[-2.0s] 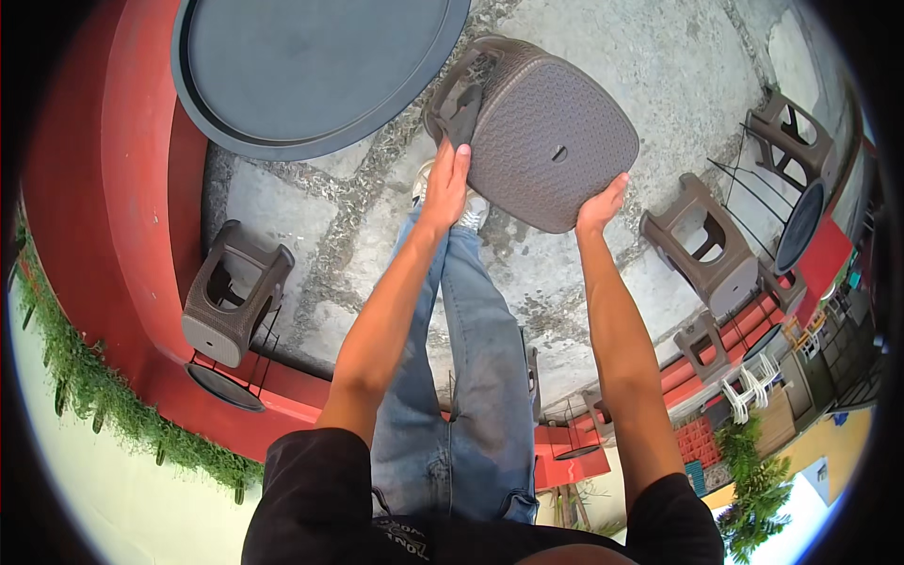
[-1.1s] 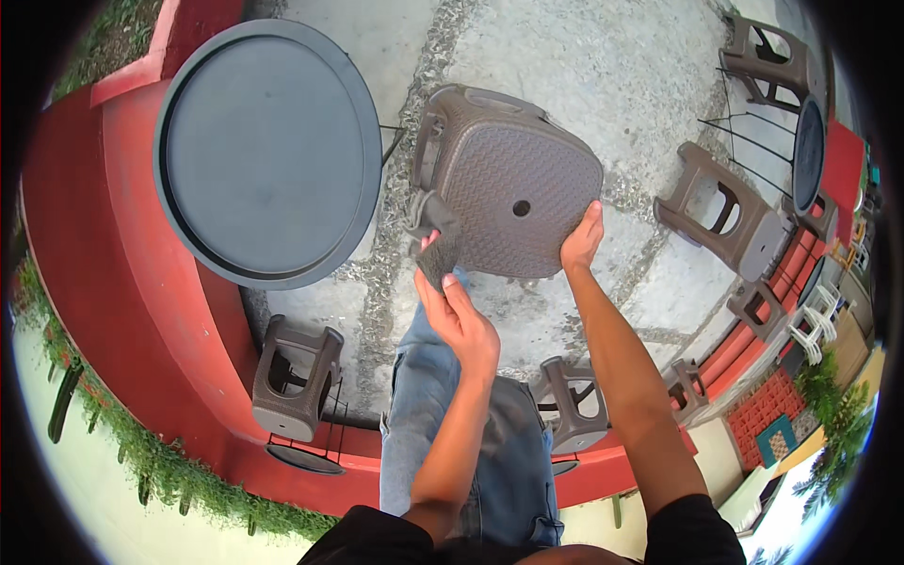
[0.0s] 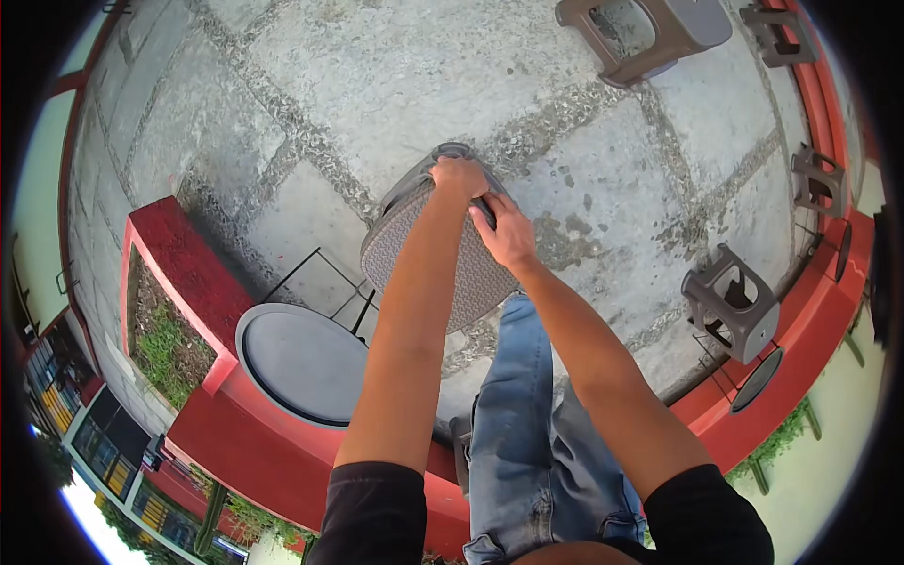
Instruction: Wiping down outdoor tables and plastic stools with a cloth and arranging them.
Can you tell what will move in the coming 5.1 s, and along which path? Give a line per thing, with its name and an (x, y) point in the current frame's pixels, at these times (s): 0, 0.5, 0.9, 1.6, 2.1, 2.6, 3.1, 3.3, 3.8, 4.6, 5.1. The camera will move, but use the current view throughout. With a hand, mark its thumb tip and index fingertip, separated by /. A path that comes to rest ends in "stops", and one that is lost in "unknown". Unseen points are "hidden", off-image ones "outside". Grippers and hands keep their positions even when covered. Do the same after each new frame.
dark grey cloth: (477, 202) (345, 233) (426, 364) (621, 384) (604, 534) outside outside (450, 558) (447, 469) (289, 346) (277, 312)
left hand: (468, 181)/(459, 173) (323, 242)/(335, 220) (437, 383)/(427, 369) (619, 391)/(619, 376) (606, 545)/(600, 539) outside outside (465, 559)/(469, 543) (362, 476)/(367, 465) (307, 411)/(309, 399) (305, 410)/(308, 403)
right hand: (466, 209)/(477, 193) (455, 209)/(467, 191) (448, 196)/(459, 180) (626, 381)/(623, 383) (614, 533)/(583, 525) outside/(593, 553) outside outside/(428, 548) (436, 473)/(433, 453) (310, 359)/(286, 342) (268, 328)/(259, 296)

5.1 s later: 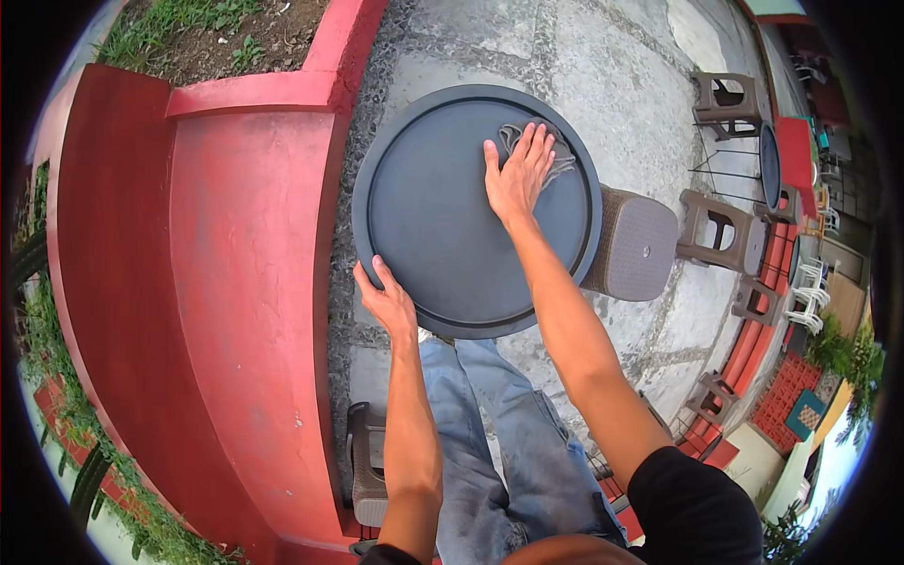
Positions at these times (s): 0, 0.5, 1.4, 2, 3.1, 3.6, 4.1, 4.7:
dark grey cloth: (538, 151) (415, 166) (544, 274) (542, 141) (542, 267) (499, 300) (400, 253) (559, 180)
left hand: (378, 257)/(371, 253) (369, 265)/(375, 260) (364, 263)/(384, 269) (381, 256)/(379, 253) (378, 255)/(378, 252) (375, 256)/(369, 253) (369, 260)/(384, 269) (368, 260)/(382, 271)
right hand: (488, 145)/(534, 124) (376, 219)/(392, 163) (555, 305)/(548, 297) (532, 168)/(535, 140) (543, 276)/(553, 255) (517, 300)/(515, 290) (420, 255)/(416, 250) (547, 217)/(569, 187)

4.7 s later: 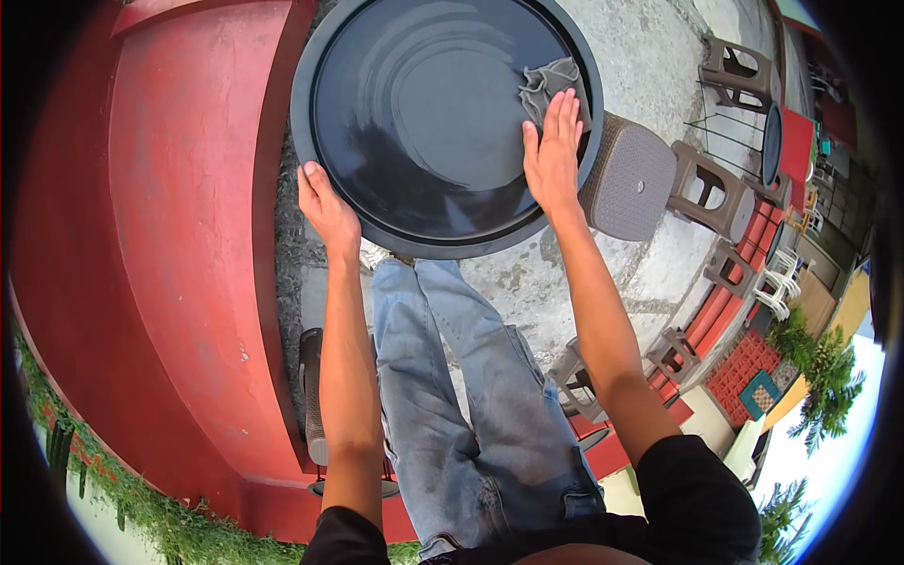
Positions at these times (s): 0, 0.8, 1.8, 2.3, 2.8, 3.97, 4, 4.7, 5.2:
dark grey cloth: (551, 88) (541, 60) (511, 77) (475, 133) (481, 100) (454, 76) (465, 45) (494, 1) (480, 13)
left hand: (308, 162)/(325, 177) (323, 158)/(324, 164) (320, 161)/(303, 167) (325, 160)/(323, 168) (325, 161)/(332, 172) (342, 155)/(344, 159) (343, 153)/(345, 157) (340, 154)/(343, 161) (335, 157)/(338, 162)
right hand: (532, 127)/(562, 98) (516, 106)/(550, 67) (495, 123)/(519, 77) (459, 179)/(487, 127) (464, 155)/(487, 101) (450, 129)/(464, 83) (460, 89)/(478, 49) (442, 14)/outside (476, 48)/(494, 14)

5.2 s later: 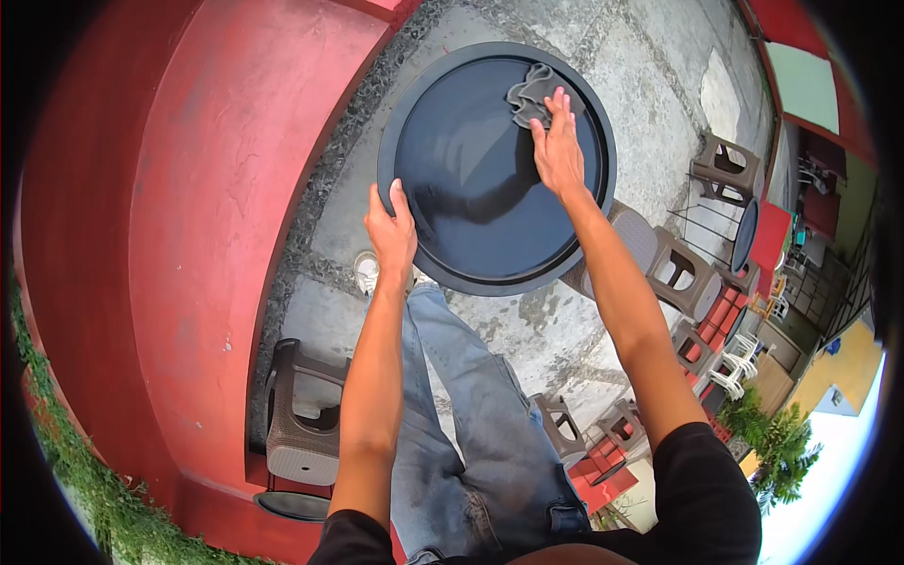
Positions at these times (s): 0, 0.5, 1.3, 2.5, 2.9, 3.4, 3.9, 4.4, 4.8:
dark grey cloth: (541, 96) (440, 166) (488, 76) (515, 169) (493, 223) (524, 316) (546, 388) (493, 425) (431, 425)
left hand: (397, 180)/(393, 186) (393, 180)/(389, 183) (386, 173)/(376, 176) (339, 179)/(339, 167) (345, 168)/(357, 188) (405, 298)/(386, 273) (413, 431)/(413, 419) (454, 487)/(453, 478) (374, 479)/(357, 478)
right hand: (530, 124)/(550, 99) (460, 183)/(461, 148) (476, 94)/(492, 71) (516, 192)/(521, 167) (489, 243)/(492, 229) (542, 312)/(534, 299) (560, 385)/(541, 377) (492, 428)/(487, 414) (444, 428)/(434, 422)

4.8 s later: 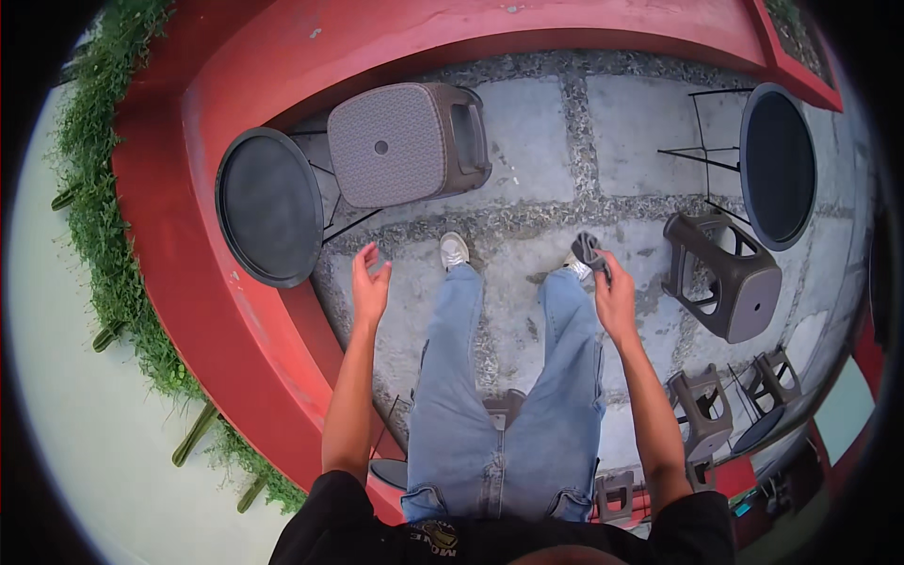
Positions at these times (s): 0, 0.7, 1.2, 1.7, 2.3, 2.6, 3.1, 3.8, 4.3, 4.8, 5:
dark grey cloth: (589, 253) (443, 187) (452, 171) (444, 84) (454, 81) (383, 86) (369, 93) (361, 120) (376, 138) (384, 103) (379, 194)
left hand: (394, 263)/(375, 241) (422, 193)/(353, 146) unknown
right hand: (599, 267)/(597, 252) (435, 211)/(439, 198) (448, 186)/(450, 179) (443, 91)/(452, 68) (450, 89)/(462, 81) (378, 94)/(384, 85) (382, 104)/(375, 96) (376, 135)/(371, 127) (406, 132)/(390, 126) (405, 128)/(389, 116) (386, 197)/(376, 191)

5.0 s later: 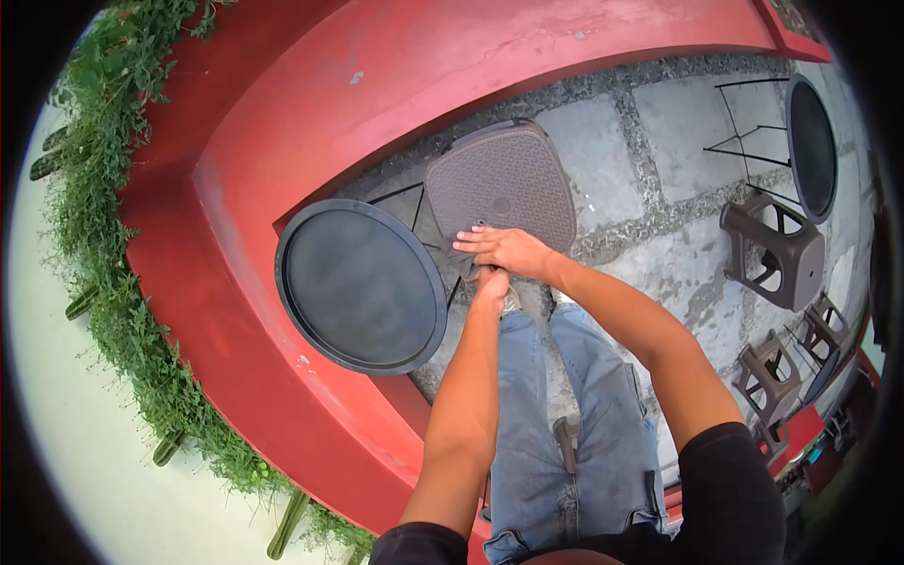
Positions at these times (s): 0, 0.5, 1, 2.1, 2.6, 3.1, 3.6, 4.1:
dark grey cloth: (468, 260) (447, 190) (539, 210) (637, 230) (639, 220) (602, 216) (575, 224) (575, 221)
brown plastic stool: (500, 191) (500, 191) (488, 216) (515, 212) (548, 210) (519, 202) (580, 212) (564, 209)
left hand: (496, 254)/(484, 251) (488, 309)/(466, 299) (449, 243)/(435, 234) (442, 226)/(460, 201) (464, 248)/(475, 226) (453, 234)/(456, 212) (567, 234)/(558, 199) (564, 178)/(536, 140)
right hand: (478, 262)/(463, 257) (489, 197)/(460, 194) (552, 237)/(537, 229) (637, 227)/(638, 218) (644, 226)/(626, 228) (603, 210)/(587, 204) (582, 239)/(572, 226) (569, 223)/(560, 221)

